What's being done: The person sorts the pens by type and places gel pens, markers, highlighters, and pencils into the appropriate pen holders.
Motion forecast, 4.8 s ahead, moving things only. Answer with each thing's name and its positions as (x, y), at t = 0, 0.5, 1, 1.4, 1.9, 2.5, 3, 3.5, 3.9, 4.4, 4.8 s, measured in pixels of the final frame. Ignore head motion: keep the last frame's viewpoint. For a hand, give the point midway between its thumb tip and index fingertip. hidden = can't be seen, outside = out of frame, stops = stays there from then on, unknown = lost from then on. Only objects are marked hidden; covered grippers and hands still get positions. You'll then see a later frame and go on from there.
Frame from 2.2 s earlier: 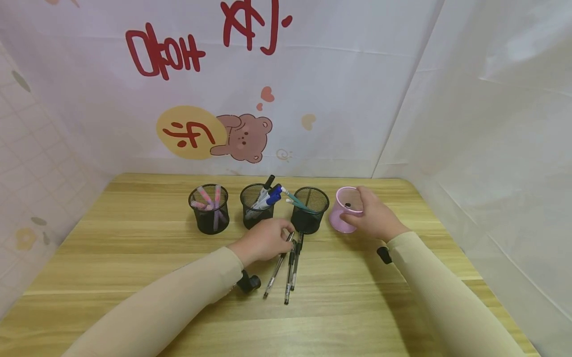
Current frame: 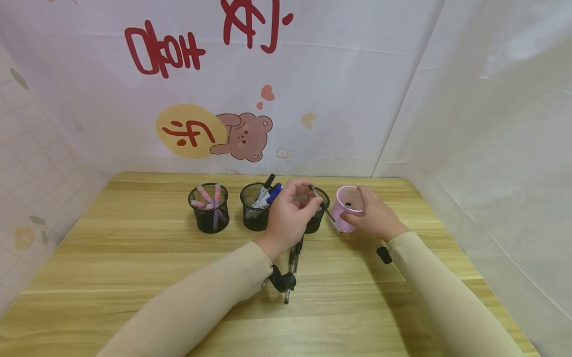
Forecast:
black gel pen: (326, 210) (331, 197) (334, 198) (337, 200) (342, 202) (347, 204) stops
left hand: (319, 193) (319, 186) (322, 187) (325, 193) (330, 198) (333, 201) (329, 209) (318, 223) (302, 233) (298, 245) (299, 249)

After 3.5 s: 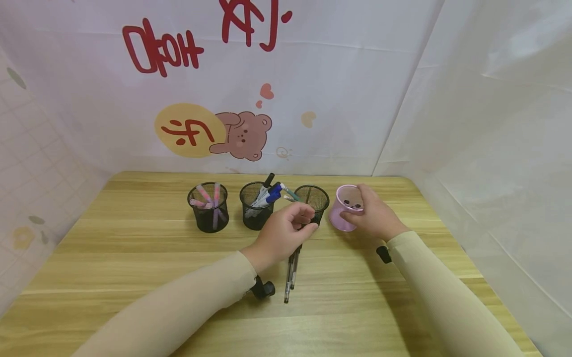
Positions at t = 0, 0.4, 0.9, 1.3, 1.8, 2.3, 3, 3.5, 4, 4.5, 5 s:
black gel pen: (290, 273) (290, 273) (290, 273) (289, 272) (284, 269) (278, 267) (281, 264) (284, 259) (286, 258) (290, 257) (294, 256)
left hand: (317, 222) (302, 232) (298, 244) (299, 248) (297, 247) (292, 246) (294, 241) (297, 236) (300, 233) (304, 231) (308, 229)

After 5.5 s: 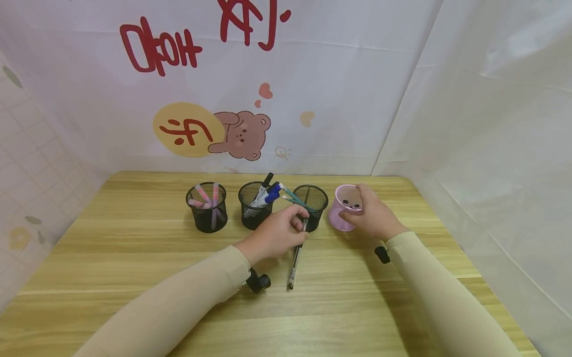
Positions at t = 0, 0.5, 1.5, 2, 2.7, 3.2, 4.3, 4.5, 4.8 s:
black gel pen: (298, 253) (304, 248) (319, 230) (328, 216) (331, 196) (334, 196) (344, 201) stops
left hand: (310, 227) (313, 222) (318, 206) (320, 195) (317, 184) (324, 188) (336, 200) (336, 200) (335, 205)

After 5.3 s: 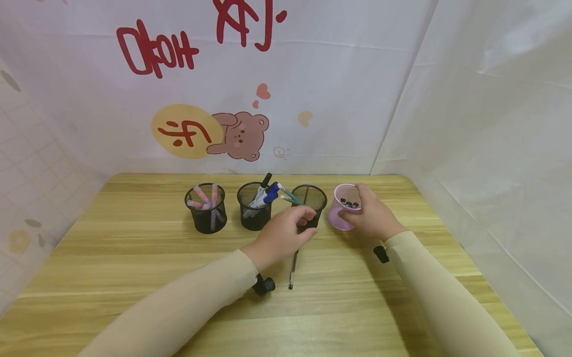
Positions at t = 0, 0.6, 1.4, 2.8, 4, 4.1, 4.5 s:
black gel pen: (294, 264) (294, 264) (292, 263) (286, 265) (300, 255) (302, 254) (307, 252)
left hand: (318, 223) (304, 237) (303, 245) (300, 245) (312, 232) (313, 232) (315, 229)

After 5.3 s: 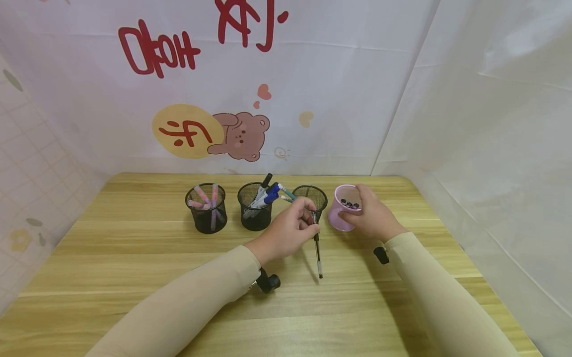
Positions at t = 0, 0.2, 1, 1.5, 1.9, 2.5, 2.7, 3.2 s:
black gel pen: (317, 245) (320, 240) (327, 223) (329, 205) (331, 200) (332, 194) (334, 194) hidden
left hand: (319, 220) (319, 215) (318, 204) (316, 198) (318, 194) (322, 190) (325, 190) unknown

